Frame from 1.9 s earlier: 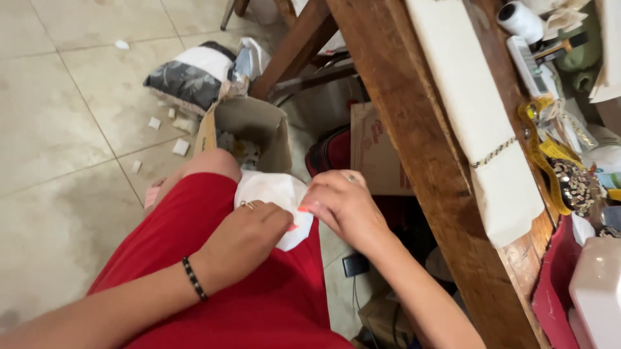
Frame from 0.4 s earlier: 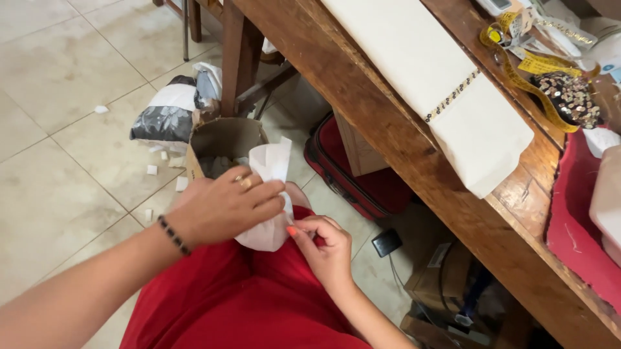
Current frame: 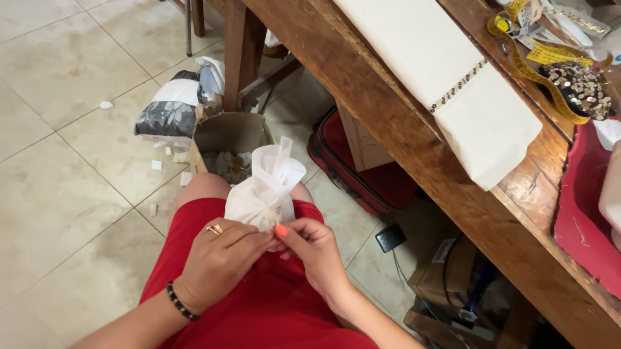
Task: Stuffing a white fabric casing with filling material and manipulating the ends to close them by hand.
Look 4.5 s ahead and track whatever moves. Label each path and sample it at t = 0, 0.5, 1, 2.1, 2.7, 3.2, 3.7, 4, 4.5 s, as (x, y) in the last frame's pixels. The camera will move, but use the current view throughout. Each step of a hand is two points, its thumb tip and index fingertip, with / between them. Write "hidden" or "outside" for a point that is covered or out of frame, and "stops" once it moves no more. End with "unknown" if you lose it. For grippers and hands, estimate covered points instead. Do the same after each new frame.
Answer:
left hand: (268, 241)/(268, 236) (265, 231)/(256, 243) (269, 215)/(267, 228) (264, 217)/(268, 218) (256, 221)/(259, 221) (270, 214)/(270, 216) (259, 215)/(261, 213) (251, 200)/(251, 199) (246, 199)/(245, 199)
right hand: (279, 231)/(276, 234) (271, 229)/(271, 227) (269, 232)/(272, 222) (270, 219)/(273, 212) (274, 215)/(278, 219) (265, 232)/(277, 214) (278, 223)/(282, 221) (290, 210)/(296, 215) (294, 211)/(300, 220)

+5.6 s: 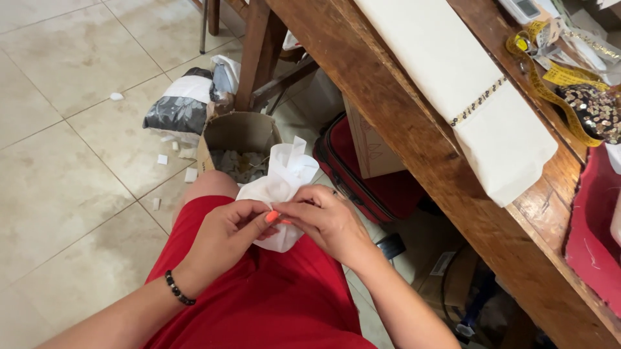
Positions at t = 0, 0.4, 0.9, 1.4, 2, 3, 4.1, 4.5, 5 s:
white stuffed fabric casing: (272, 203) (274, 198) (273, 203) (274, 203) (275, 210) (279, 216) (282, 211) (270, 228) (270, 230)
left hand: (277, 214)/(280, 216) (275, 212)/(278, 215) (279, 226)/(286, 221) (279, 224)/(283, 223) (261, 202)/(260, 200) (262, 206)/(270, 203) (259, 183)/(254, 188) (243, 203)/(240, 206) (268, 268)/(259, 237)
right hand: (286, 216)/(280, 208) (284, 213)/(287, 218) (297, 212)/(294, 211) (287, 226)/(291, 223) (297, 212)/(302, 213) (320, 204)/(310, 196) (298, 188)/(297, 192) (288, 201)/(291, 211) (299, 253)/(302, 237)

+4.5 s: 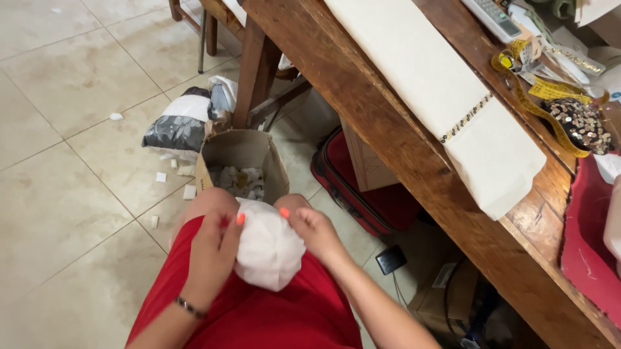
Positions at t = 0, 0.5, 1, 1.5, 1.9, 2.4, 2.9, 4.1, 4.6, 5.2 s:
white stuffed fabric casing: (268, 243) (267, 245) (280, 202) (281, 199) (273, 208) (286, 232) (273, 233) (286, 225) (256, 209) (187, 260)
left hand: (240, 219)/(237, 222) (265, 284)/(256, 253) (282, 229)/(271, 203) (277, 211)/(259, 206) (284, 225)/(267, 166) (294, 273)/(286, 196) (275, 279)/(258, 191) (286, 258)/(275, 196) (317, 254)/(349, 198) (262, 304)/(281, 237)
right hand: (285, 215)/(288, 225) (297, 268)/(299, 252) (300, 204)/(299, 194) (294, 221)/(296, 219) (283, 216)/(285, 177) (292, 226)/(278, 207) (284, 227)/(282, 199) (303, 231)/(310, 190) (386, 249)/(400, 238) (301, 281)/(305, 286)

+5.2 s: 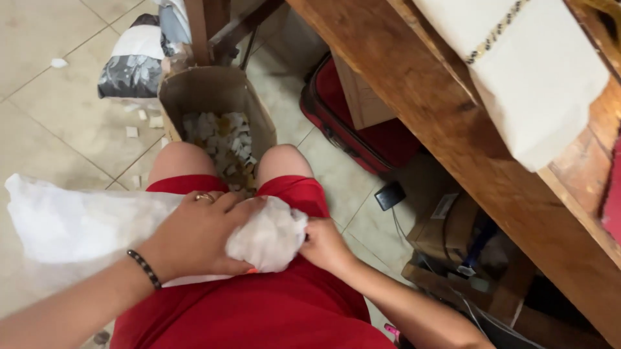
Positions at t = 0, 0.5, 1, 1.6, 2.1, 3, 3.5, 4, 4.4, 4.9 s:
white stuffed fabric casing: (160, 233) (228, 175) (270, 229) (254, 222) (275, 226) (247, 220) (241, 229) (252, 219) (248, 219) (236, 216)
left hand: (251, 270)/(264, 198) (285, 231)/(274, 131) (279, 281)/(261, 182) (293, 259)/(285, 189) (278, 230)/(239, 216) (245, 232)/(223, 177) (230, 214)/(233, 171) (251, 219)/(218, 207) (237, 228)/(229, 257) (246, 277)/(244, 237)
right hand: (294, 239)/(298, 243) (367, 200)/(370, 180) (301, 236)/(282, 231) (293, 222)/(286, 221) (293, 227)/(289, 187) (282, 204)/(279, 203) (275, 214)/(289, 233) (252, 219)/(248, 176) (259, 215)/(255, 180) (237, 219)/(238, 180)

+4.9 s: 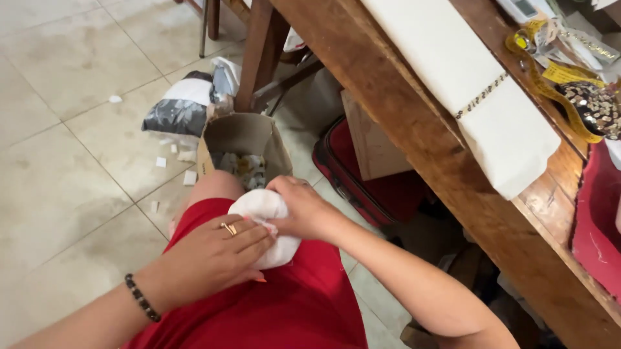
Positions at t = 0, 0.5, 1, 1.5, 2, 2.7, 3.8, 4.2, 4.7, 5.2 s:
white stuffed fabric casing: (265, 225) (281, 224) (288, 215) (278, 214) (292, 222) (288, 222) (290, 213) (285, 216) (280, 212) (279, 210)
left hand: (269, 277)/(273, 240) (264, 254)/(287, 233) (274, 240)/(288, 230) (280, 268)/(277, 182) (298, 267)/(296, 188) (299, 265)/(293, 184) (314, 272)/(344, 210) (309, 266)/(339, 204) (308, 269)/(324, 206) (311, 266)/(319, 201)
right hand: (264, 230)/(268, 198) (300, 225)/(325, 239) (315, 220)/(330, 233) (298, 269)/(280, 218) (303, 233)/(298, 218) (293, 222)/(292, 215) (344, 251)/(343, 250) (335, 231)/(339, 236) (323, 229)/(328, 235) (320, 235)/(326, 238)

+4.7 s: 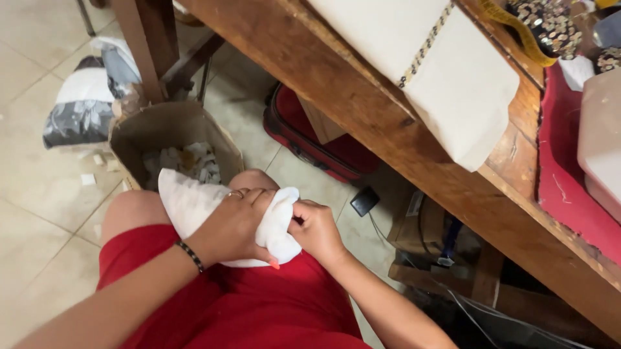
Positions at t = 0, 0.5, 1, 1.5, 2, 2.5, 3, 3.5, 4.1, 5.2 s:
white stuffed fabric casing: (229, 219) (225, 220) (231, 250) (225, 239) (218, 239) (211, 238) (202, 239) (217, 233) (206, 246) (213, 245)
left hand: (275, 270)/(277, 197) (275, 271)/(268, 197) (234, 290)/(203, 205) (224, 245)/(210, 197) (211, 237)/(206, 188) (205, 239)/(200, 190) (192, 233)/(185, 199) (206, 233)/(188, 192) (178, 240)/(174, 201) (207, 244)/(169, 283)
right hand: (282, 222)/(289, 228) (279, 232)/(287, 234) (228, 264)/(227, 212) (224, 242)/(230, 200) (249, 241)/(253, 262) (246, 243)/(261, 256) (215, 255)/(205, 251) (237, 252)/(216, 236) (239, 258)/(209, 262) (235, 250)/(217, 255)

